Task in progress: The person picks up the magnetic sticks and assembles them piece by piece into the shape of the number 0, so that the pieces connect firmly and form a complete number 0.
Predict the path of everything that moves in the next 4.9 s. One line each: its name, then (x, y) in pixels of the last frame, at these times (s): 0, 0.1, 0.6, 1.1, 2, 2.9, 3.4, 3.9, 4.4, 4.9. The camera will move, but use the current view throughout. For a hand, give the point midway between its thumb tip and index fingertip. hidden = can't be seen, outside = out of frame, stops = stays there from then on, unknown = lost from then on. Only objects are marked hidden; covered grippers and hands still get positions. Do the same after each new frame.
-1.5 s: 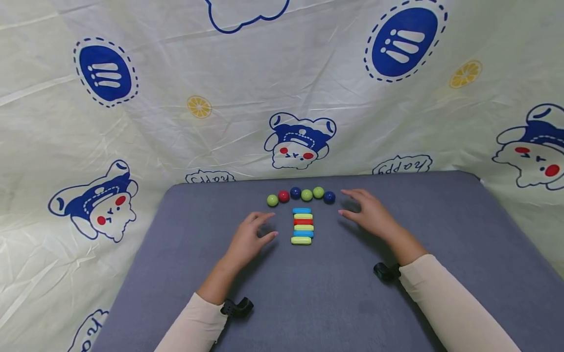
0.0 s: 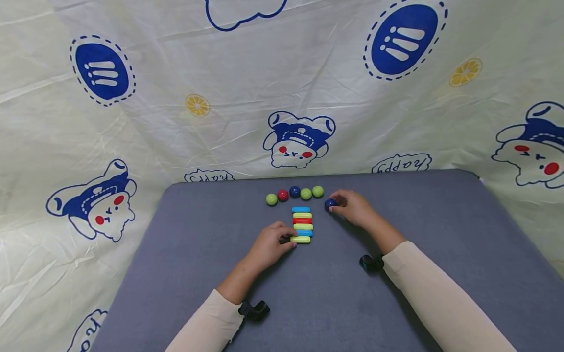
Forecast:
dark blue magnetic ball: (330, 205) (331, 208) (331, 224) (327, 237) (323, 244) stops
left hand: (307, 238) (307, 239) (307, 241) (309, 241) (311, 242) (311, 242) (306, 235) (289, 212) (282, 199) (284, 196)
right hand: (339, 203) (339, 206) (339, 222) (336, 234) (331, 240) stops

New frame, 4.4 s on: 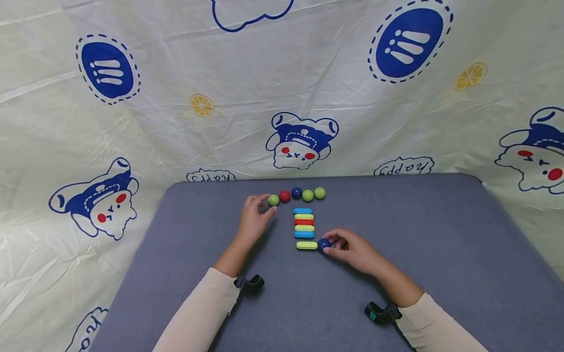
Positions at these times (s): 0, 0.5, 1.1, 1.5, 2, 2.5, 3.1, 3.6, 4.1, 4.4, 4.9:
green magnetic ball: (273, 200) (273, 200) (273, 204) (275, 216) (279, 228) (284, 240) (287, 245) stops
left hand: (284, 200) (285, 197) (286, 202) (288, 213) (292, 225) (296, 238) (299, 241) (300, 242) (299, 242) (300, 242) (304, 233)

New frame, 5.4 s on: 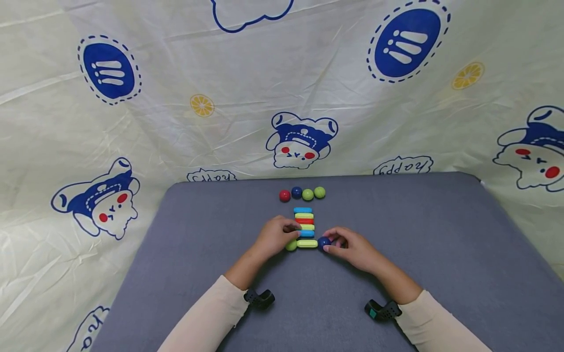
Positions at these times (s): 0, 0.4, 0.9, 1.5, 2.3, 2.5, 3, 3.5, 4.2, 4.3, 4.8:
light blue magnetic stick: (305, 234) (305, 234) (306, 234) (306, 235) (287, 227) (284, 232) (286, 256) (290, 255) stops
left hand: (310, 230) (311, 233) (311, 233) (312, 234) (295, 228) (293, 234) (295, 259) (299, 257) stops

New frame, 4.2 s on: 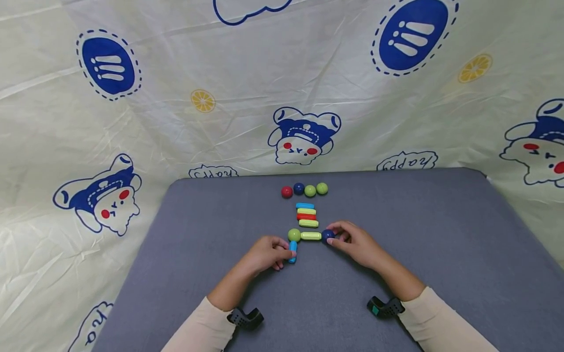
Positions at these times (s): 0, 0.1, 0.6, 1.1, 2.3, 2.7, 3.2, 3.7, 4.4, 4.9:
red magnetic ball: (286, 192) (286, 192) (286, 192) (286, 192) (286, 192) (286, 192) (286, 192) (286, 192) (286, 193) (282, 204)
left hand: (303, 252) (303, 252) (304, 252) (303, 249) (303, 249) (297, 239) (291, 205) (294, 190) (301, 191) (296, 202)

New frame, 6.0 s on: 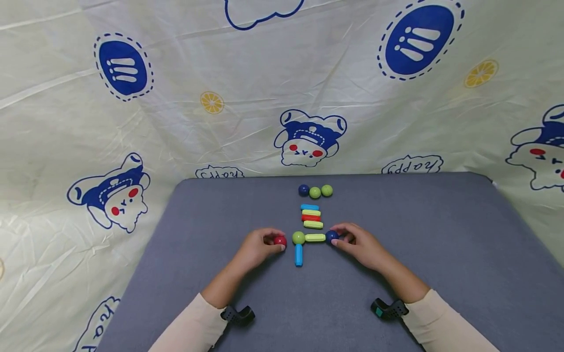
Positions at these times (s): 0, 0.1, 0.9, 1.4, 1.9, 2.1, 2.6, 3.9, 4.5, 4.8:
red magnetic ball: (279, 242) (280, 245) (292, 271) (297, 271) stops
left hand: (294, 240) (295, 244) (305, 270) (313, 269) (312, 272) (312, 273) (313, 270) (313, 269) (312, 230) (319, 222)

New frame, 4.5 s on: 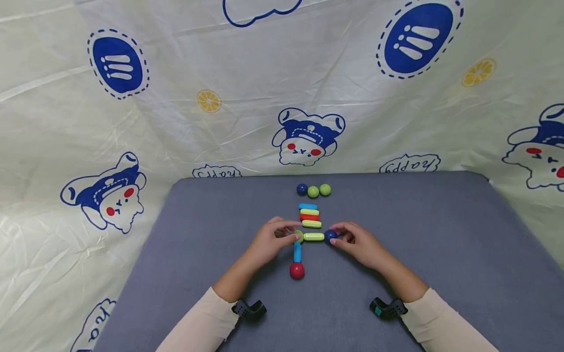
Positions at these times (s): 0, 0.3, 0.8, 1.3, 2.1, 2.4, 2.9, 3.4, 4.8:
yellow magnetic stick: (312, 224) (312, 224) (312, 224) (312, 225) (299, 218) (292, 221) (286, 229) (283, 245) (295, 287)
left hand: (310, 229) (317, 221) (322, 221) (321, 225) (308, 219) (302, 222) (296, 230) (295, 245) (307, 287)

